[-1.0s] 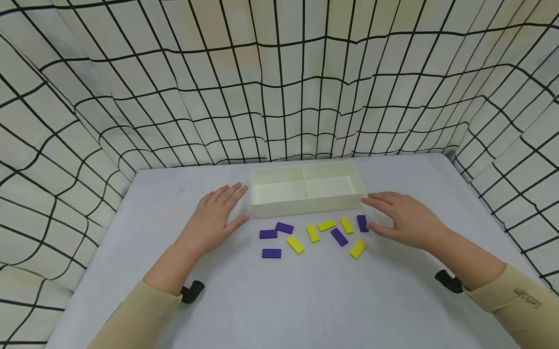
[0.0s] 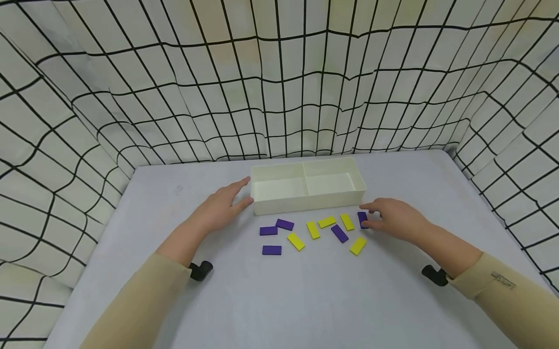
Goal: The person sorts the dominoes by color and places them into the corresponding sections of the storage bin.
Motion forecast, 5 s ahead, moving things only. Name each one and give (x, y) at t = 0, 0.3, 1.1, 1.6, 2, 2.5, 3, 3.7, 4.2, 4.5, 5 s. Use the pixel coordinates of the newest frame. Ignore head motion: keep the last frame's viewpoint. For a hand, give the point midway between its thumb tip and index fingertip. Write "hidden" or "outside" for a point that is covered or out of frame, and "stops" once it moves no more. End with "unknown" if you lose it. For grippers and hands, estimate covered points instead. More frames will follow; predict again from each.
purple domino: (362, 219) (363, 217) (363, 219) (365, 217) (367, 210) (370, 196) (352, 188) (307, 182) (278, 180) (273, 183) (272, 189)
right hand: (351, 218) (349, 220) (349, 221) (354, 219) (356, 213) (358, 199) (340, 190) (296, 184) (268, 181) (264, 183) (263, 190)

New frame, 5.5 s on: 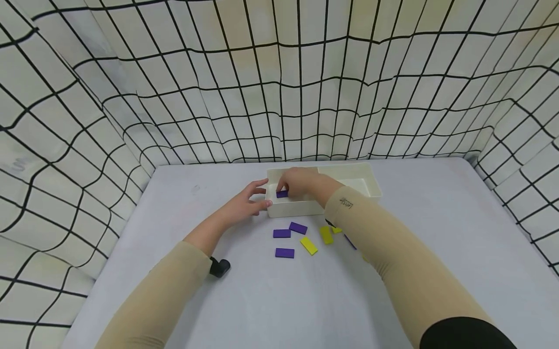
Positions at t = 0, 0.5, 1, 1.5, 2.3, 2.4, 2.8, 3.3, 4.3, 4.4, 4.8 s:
right hand: (273, 194) (270, 194) (272, 189) (281, 185) (322, 210) (327, 213) (347, 222) (349, 232) (338, 240) stops

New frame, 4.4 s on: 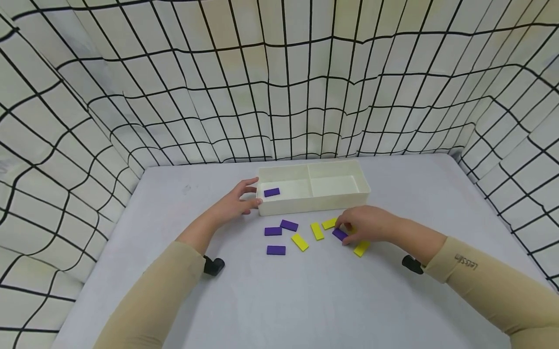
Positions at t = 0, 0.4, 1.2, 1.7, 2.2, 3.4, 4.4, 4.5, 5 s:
purple domino: (341, 235) (340, 237) (340, 235) (340, 217) (329, 199) (292, 185) (287, 190) stops
right hand: (328, 237) (327, 240) (328, 237) (328, 219) (318, 201) (280, 187) stops

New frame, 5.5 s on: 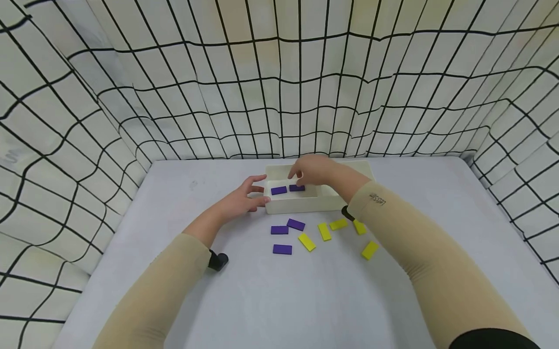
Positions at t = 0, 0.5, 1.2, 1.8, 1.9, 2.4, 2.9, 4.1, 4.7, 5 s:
purple domino: (296, 224) (296, 224) (296, 224) (296, 224) (296, 224) (295, 224) (296, 223) (303, 194) (293, 183) (287, 183)
right hand: (283, 183) (292, 184) (298, 204) (290, 221) (288, 224) (282, 227) (282, 225) (290, 197) (281, 185) (276, 186)

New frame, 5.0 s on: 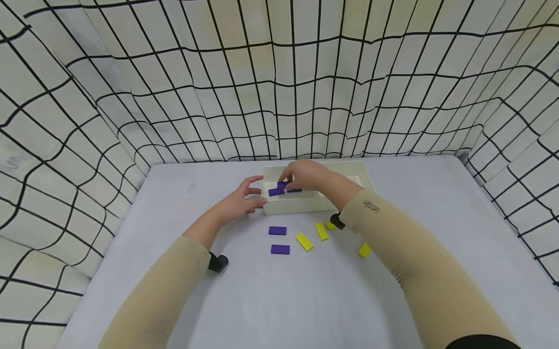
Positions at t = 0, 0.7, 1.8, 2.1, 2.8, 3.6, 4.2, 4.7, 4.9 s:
purple domino: (284, 184) (274, 189) stops
right hand: (273, 187) (264, 190) (262, 190) (266, 186) (289, 190) (287, 212) (268, 229) (265, 234) (265, 233)

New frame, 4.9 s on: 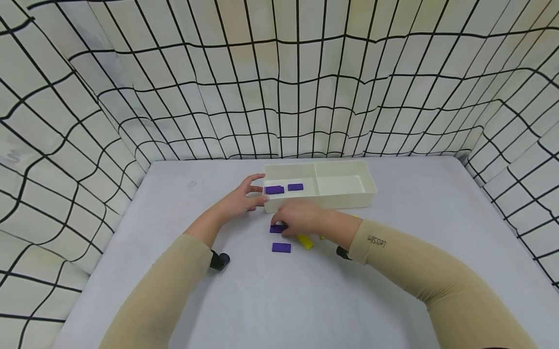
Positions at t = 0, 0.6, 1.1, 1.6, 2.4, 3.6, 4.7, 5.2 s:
purple domino: (278, 229) (279, 226) (296, 208) (301, 192) (292, 189) stops
right hand: (266, 231) (268, 229) (285, 212) (290, 195) (280, 192) (277, 189) (282, 190) (292, 204)

